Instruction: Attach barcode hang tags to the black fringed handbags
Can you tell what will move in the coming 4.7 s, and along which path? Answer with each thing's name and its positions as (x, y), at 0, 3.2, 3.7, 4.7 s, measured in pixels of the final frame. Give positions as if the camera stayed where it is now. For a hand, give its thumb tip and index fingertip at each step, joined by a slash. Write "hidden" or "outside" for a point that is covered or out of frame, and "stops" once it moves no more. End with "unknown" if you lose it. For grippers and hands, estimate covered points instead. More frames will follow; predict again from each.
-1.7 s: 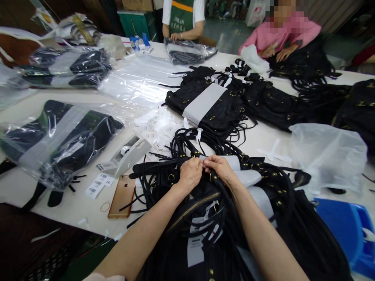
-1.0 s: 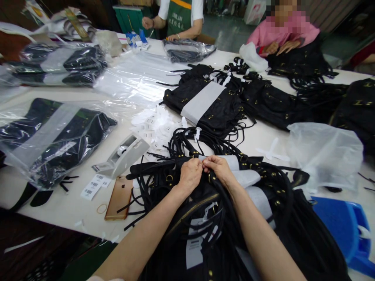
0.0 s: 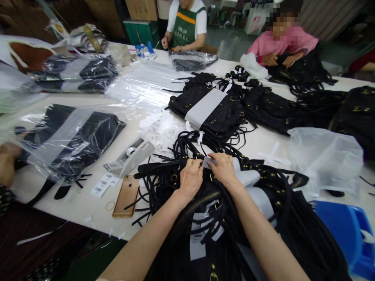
white barcode hang tag: (207, 162) hidden hidden (207, 223)
white barcode hang tag: hidden (291, 190) (294, 192) (221, 170)
right hand: (211, 161)/(208, 156) (286, 192)/(289, 186) (300, 187)/(297, 189) (234, 169)/(231, 168)

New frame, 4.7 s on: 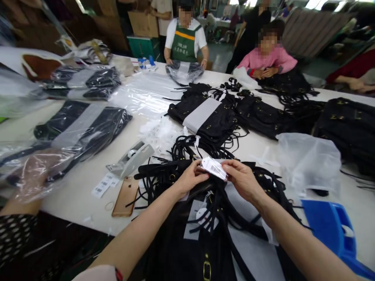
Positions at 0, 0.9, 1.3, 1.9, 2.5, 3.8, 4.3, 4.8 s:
white barcode hang tag: (214, 168) (235, 177) (233, 184) (234, 180) (232, 178) (229, 172) hidden hidden
left hand: (210, 176)/(207, 160) (202, 171)/(203, 172) (199, 171)/(202, 166) (197, 174)/(199, 159) unknown
right hand: (224, 165)/(222, 165) (243, 173)/(241, 174) (237, 173)/(233, 171) (198, 169)/(199, 167) (200, 160)/(198, 163) (196, 160)/(195, 161) (198, 159)/(195, 156) (192, 156)/(190, 157)

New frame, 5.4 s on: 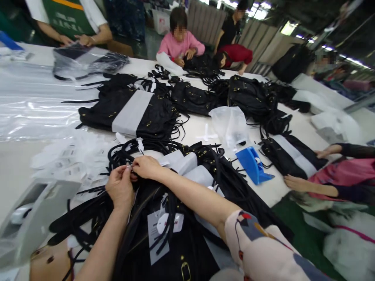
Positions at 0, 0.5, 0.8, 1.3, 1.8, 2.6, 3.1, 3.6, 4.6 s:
left hand: (129, 167)/(128, 166) (132, 175)/(127, 166) (135, 172)/(128, 166) (129, 170)/(129, 166) (126, 171)/(127, 168) (126, 171)/(126, 169) (128, 172)/(126, 168) (127, 173)/(127, 166) (133, 171)/(134, 170)
right hand: (133, 167)/(130, 169) (136, 166)/(134, 168) (135, 167)/(134, 169) (133, 170)/(131, 168) (137, 170)/(132, 169) (137, 170)/(133, 169) (135, 171)/(134, 172) (137, 168)/(136, 170) (150, 163)/(144, 158)

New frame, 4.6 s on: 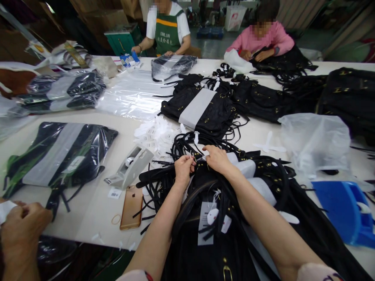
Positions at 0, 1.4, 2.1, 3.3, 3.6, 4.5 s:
white barcode hang tag: (205, 154) (198, 166) (198, 161) (196, 169) (190, 172) (193, 190)
left hand: (194, 157)/(194, 158) (194, 168)/(194, 168) (200, 176)/(203, 162) (200, 175)/(197, 164) (193, 174)/(191, 170) (196, 216)/(201, 208)
right hand: (208, 156)/(202, 150) (200, 162)/(200, 158) (199, 163)/(193, 153) (201, 156)/(199, 157) (208, 153)/(208, 151) (215, 159)/(213, 159)

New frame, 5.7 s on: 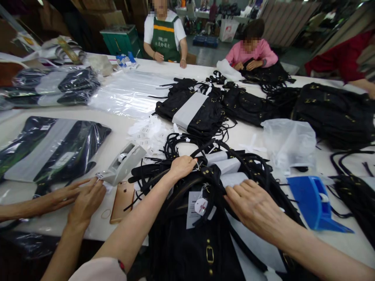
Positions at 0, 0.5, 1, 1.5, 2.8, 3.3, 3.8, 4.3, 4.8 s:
black fringed handbag: (202, 175) (207, 189) (206, 189) (206, 187) (207, 190) (202, 189) (198, 193) (192, 187) (192, 187)
left hand: (197, 159)/(193, 167) (207, 180)/(204, 183) (205, 184)/(204, 185) (204, 182)/(202, 178) (210, 176)/(205, 167) (207, 182)/(204, 172) (215, 191)/(205, 175) (150, 150)/(152, 149) (156, 152)/(152, 148)
right hand: (230, 196)/(232, 202) (233, 175)/(229, 175) (220, 129)/(216, 123) (210, 142)/(200, 126) (267, 205)/(257, 199) (200, 167)/(202, 171) (178, 150)/(183, 153) (183, 151)/(187, 159) (184, 150)/(187, 158)

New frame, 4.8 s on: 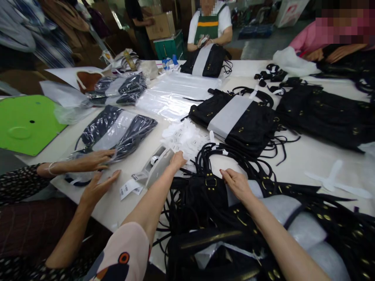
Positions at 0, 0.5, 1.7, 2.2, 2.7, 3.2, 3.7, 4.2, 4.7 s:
white barcode hang tag: hidden (179, 149) (209, 156) (204, 156) hidden hidden hidden hidden hidden
left hand: (186, 161)/(183, 154) (182, 150)/(180, 151) (206, 144)/(200, 149) (196, 148)/(193, 151) (212, 179)/(204, 171) (210, 191)/(207, 181) (209, 190)/(208, 181) (208, 189)/(209, 189) (197, 185)/(197, 186)
right hand: (221, 171)/(224, 181) (222, 170)/(224, 181) (211, 178)/(207, 163) (221, 171)/(217, 161) (239, 160)/(236, 159) (227, 181)/(225, 184) (235, 178)/(233, 182) (221, 182)/(220, 187) (228, 178)/(227, 179)

